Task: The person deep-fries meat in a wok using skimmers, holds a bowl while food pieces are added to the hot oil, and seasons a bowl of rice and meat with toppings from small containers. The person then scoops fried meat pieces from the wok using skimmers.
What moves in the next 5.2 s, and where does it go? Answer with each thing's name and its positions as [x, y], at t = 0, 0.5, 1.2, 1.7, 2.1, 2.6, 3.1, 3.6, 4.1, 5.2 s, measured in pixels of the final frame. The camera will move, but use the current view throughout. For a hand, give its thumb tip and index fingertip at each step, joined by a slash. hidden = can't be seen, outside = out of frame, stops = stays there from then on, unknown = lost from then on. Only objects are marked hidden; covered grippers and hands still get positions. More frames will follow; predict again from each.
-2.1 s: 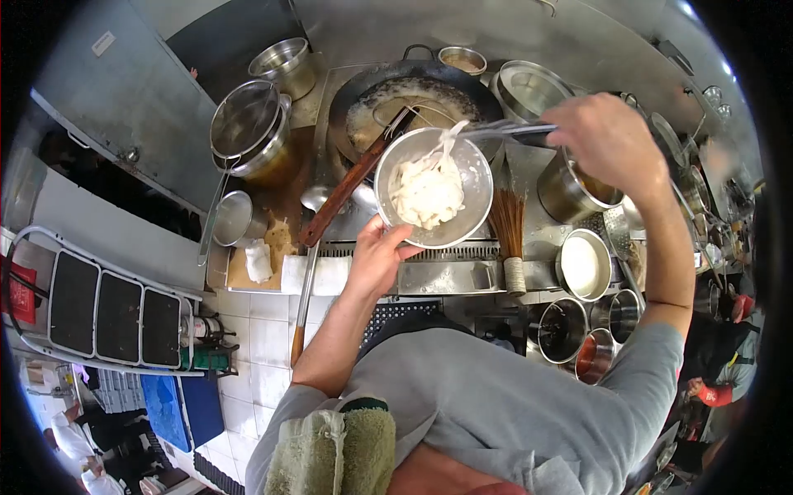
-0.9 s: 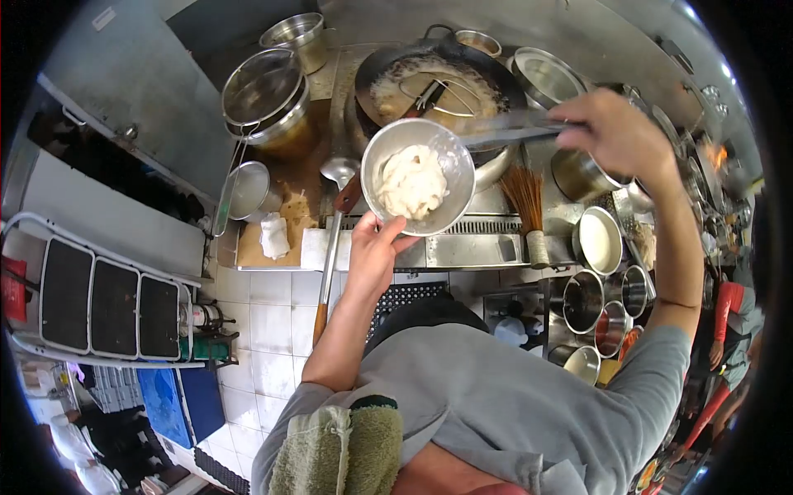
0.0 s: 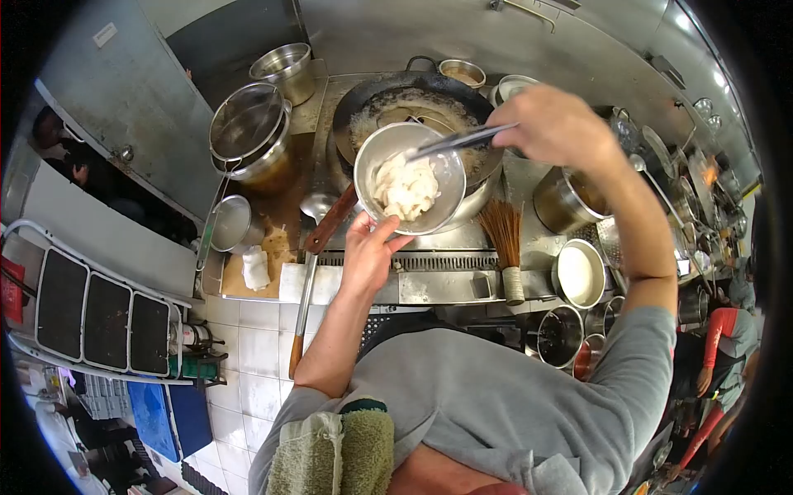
steel mixing bowl: [410, 178] [382, 193] [376, 200] [380, 174] [354, 188] [372, 180] [370, 173] [339, 168] [370, 151] [374, 162]
metal tongs with black grips: [471, 137] [468, 82] [415, 196] [502, 50] [484, 52] [438, 129] [444, 57] [426, 55] [448, 77] [421, 145]
left hand: [393, 218]/[393, 208] [367, 232]/[365, 216] [358, 241]/[357, 234] [366, 209]/[367, 196] [341, 227]/[342, 214] [363, 216]/[363, 208] [362, 210]/[358, 195] [333, 206]/[332, 209] [359, 187]/[358, 189] [360, 201]/[360, 199]
right hand: [506, 137]/[501, 123] [483, 84]/[486, 80] [464, 207]/[460, 188] [530, 53]/[531, 42] [494, 64]/[503, 55] [472, 131]/[474, 119] [464, 58]/[463, 51] [461, 63]/[460, 51] [485, 80]/[484, 66] [458, 144]/[464, 133]

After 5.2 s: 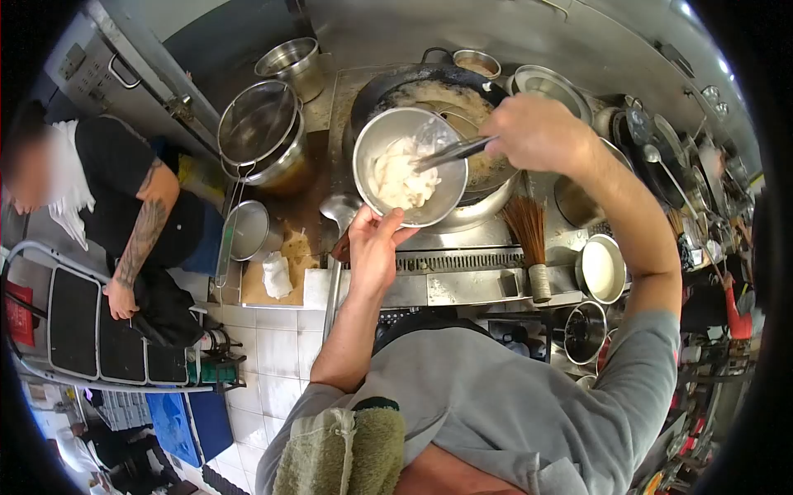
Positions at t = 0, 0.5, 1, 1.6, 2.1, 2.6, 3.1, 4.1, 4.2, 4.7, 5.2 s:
steel mixing bowl: [410, 167] [388, 176] [358, 191] [366, 206] [383, 210] [420, 202] [445, 166] [383, 190] [393, 185] [421, 156] [381, 181]
metal tongs with black grips: [461, 150] [477, 37] [489, 42] [502, 87] [518, 86] [470, 182] [529, 102] [525, 56] [494, 112] [519, 86] [482, 66]
left hand: [397, 210]/[396, 208] [379, 212]/[378, 201] [349, 235]/[349, 225] [359, 251]/[358, 237] [370, 256]/[368, 242] [397, 242]/[396, 238] [418, 204]/[421, 189] [366, 232]/[368, 219] [377, 228]/[378, 223] [404, 201]/[403, 191] [365, 224]/[365, 210]
right hand: [501, 149]/[506, 138] [498, 40]/[499, 29] [501, 44]/[508, 42] [518, 91]/[518, 89] [531, 94]/[539, 94] [503, 194]/[501, 178] [584, 114]/[579, 105] [553, 70]/[554, 63] [544, 120]/[536, 99] [562, 86]/[563, 77] [495, 66]/[493, 59]

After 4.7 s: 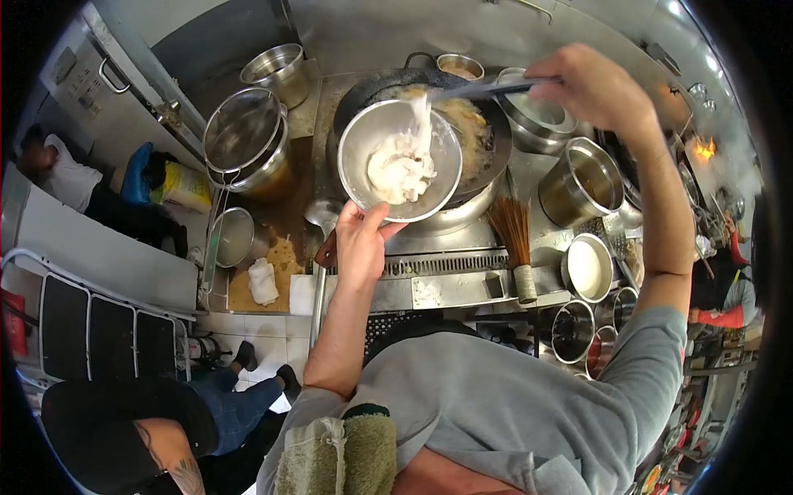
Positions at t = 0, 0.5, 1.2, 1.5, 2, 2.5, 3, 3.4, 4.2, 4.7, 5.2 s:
steel mixing bowl: [400, 161] [361, 186] [373, 192] [359, 177] [328, 201] [361, 189] [348, 178] [329, 190] [351, 162] [331, 185] [388, 177]
metal tongs with black grips: [496, 88] [463, 69] [410, 167] [439, 31] [406, 57] [380, 174] [422, 54] [425, 28] [435, 27] [413, 31] [443, 135]
left hand: [383, 205]/[383, 195] [345, 229]/[345, 215] [351, 233]/[353, 228] [345, 211]/[347, 200] [316, 240]/[318, 227] [345, 232]/[346, 229] [334, 215]/[336, 207] [317, 227]/[320, 224] [340, 198]/[340, 190] [319, 227]/[318, 228] [371, 215]/[372, 216]
right hand: [539, 86]/[540, 78] [476, 69]/[474, 62] [456, 167]/[459, 154] [480, 37]/[479, 25] [421, 62]/[427, 61] [418, 172]/[419, 160] [443, 51]/[444, 49] [443, 34]/[453, 28] [461, 28]/[463, 21] [438, 39]/[451, 35] [491, 140]/[492, 131]

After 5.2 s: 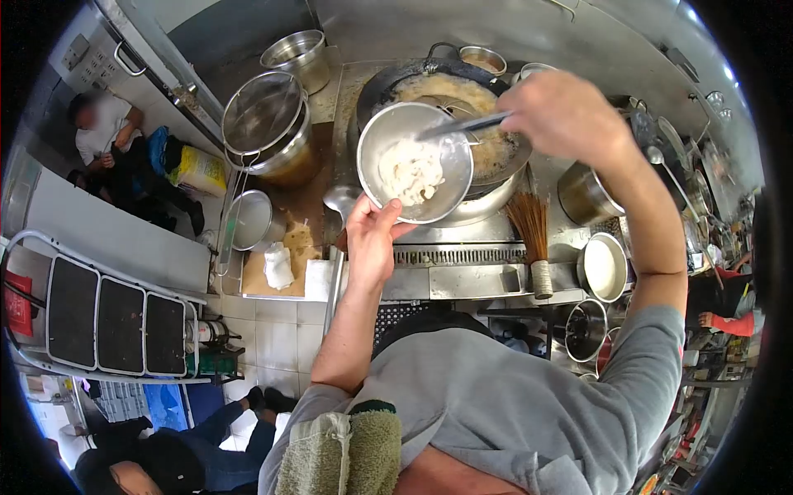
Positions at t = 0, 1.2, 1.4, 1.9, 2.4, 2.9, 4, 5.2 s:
steel mixing bowl: [415, 163] [372, 166] [372, 164] [364, 193] [388, 161] [407, 154] [417, 167] [419, 145]
metal tongs with black grips: [473, 124] [483, 58] [495, 59] [473, 66] [457, 161] [516, 48] [480, 167] [521, 80]
left hand: [396, 201]/[397, 202] [355, 206]/[356, 199] [353, 203]/[355, 195] [348, 233]/[350, 225] [369, 205]/[370, 200] [390, 188]/[392, 184] [398, 204]/[400, 198] [401, 181]/[401, 177]
right hand: [521, 131]/[522, 123] [497, 63]/[502, 62] [508, 59]/[512, 59] [486, 65]/[492, 64] [495, 160]/[491, 148] [560, 53]/[559, 42] [516, 171]/[523, 159] [554, 96]/[551, 85]

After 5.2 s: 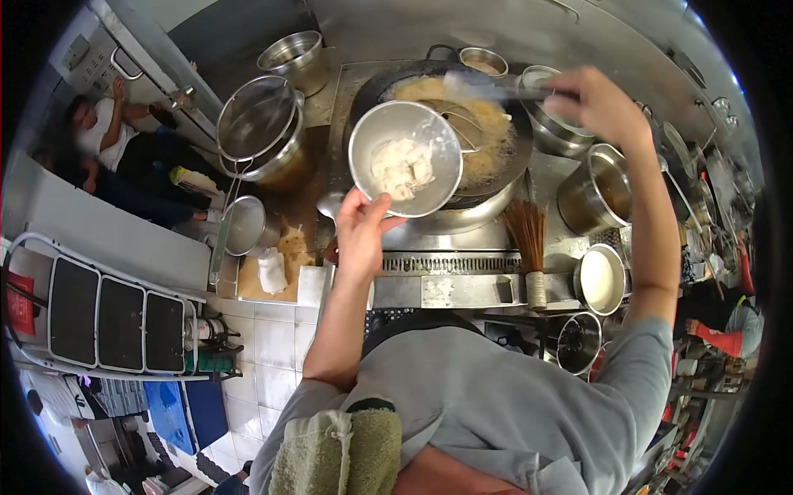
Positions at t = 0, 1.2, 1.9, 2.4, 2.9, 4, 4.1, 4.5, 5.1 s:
steel mixing bowl: [405, 158] [353, 169] [381, 158] [346, 168] [333, 169] [350, 161] [343, 169] [325, 177] [380, 157]
metal tongs with black grips: [514, 89] [469, 34] [413, 151] [427, 58] [456, 49] [438, 38] [425, 51] [417, 65] [421, 134]
left hand: [386, 196]/[386, 192] [338, 208]/[337, 213] [362, 202]/[363, 188] [336, 208]/[334, 204] [324, 207]/[321, 195] [340, 196]/[339, 185] [332, 205]/[330, 193] [314, 214]/[312, 212] [359, 198]/[358, 194]
right hand: [549, 108]/[547, 95] [498, 42]/[504, 30] [452, 152]/[448, 143] [447, 65]/[460, 59] [463, 52]/[480, 52] [475, 39]/[472, 27] [454, 50]/[455, 42] [437, 64]/[444, 61] [456, 137]/[460, 125]

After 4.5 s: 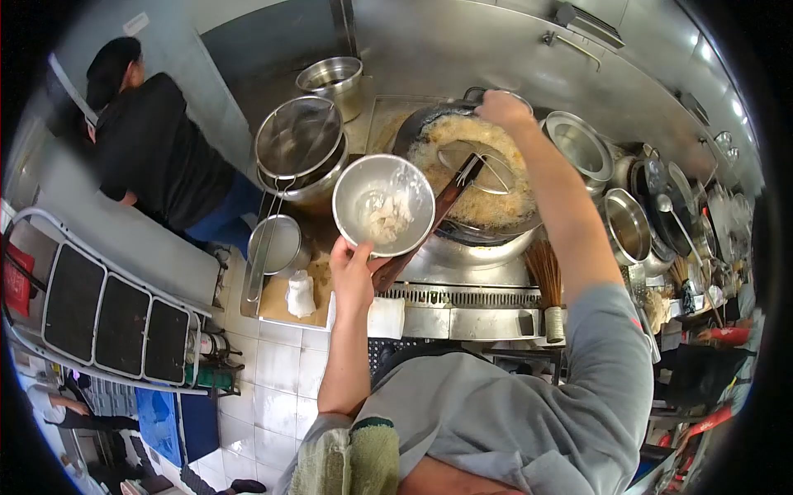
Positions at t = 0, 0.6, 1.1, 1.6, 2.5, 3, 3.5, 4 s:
steel mixing bowl: [384, 205] [439, 193] [381, 214] [391, 198] [434, 213] [464, 194] [487, 198] [460, 193]
metal tongs with black grips: [466, 108] [483, 176] [457, 122] [487, 166] [521, 123] [539, 190] [539, 193] [588, 170]
left hand: [370, 240]/[368, 238] [416, 229]/[416, 225] [365, 248]/[363, 252] [369, 237]/[369, 231] [409, 247]/[408, 251] [437, 231]/[433, 239] [460, 232]/[461, 224] [440, 233]/[439, 223]
right hand: [485, 109]/[489, 106] [514, 182]/[516, 171] [477, 123]/[477, 117] [513, 173]/[508, 149] [538, 135]/[537, 129] [572, 208]/[574, 190] [570, 208]/[576, 201] [612, 184]/[614, 175]

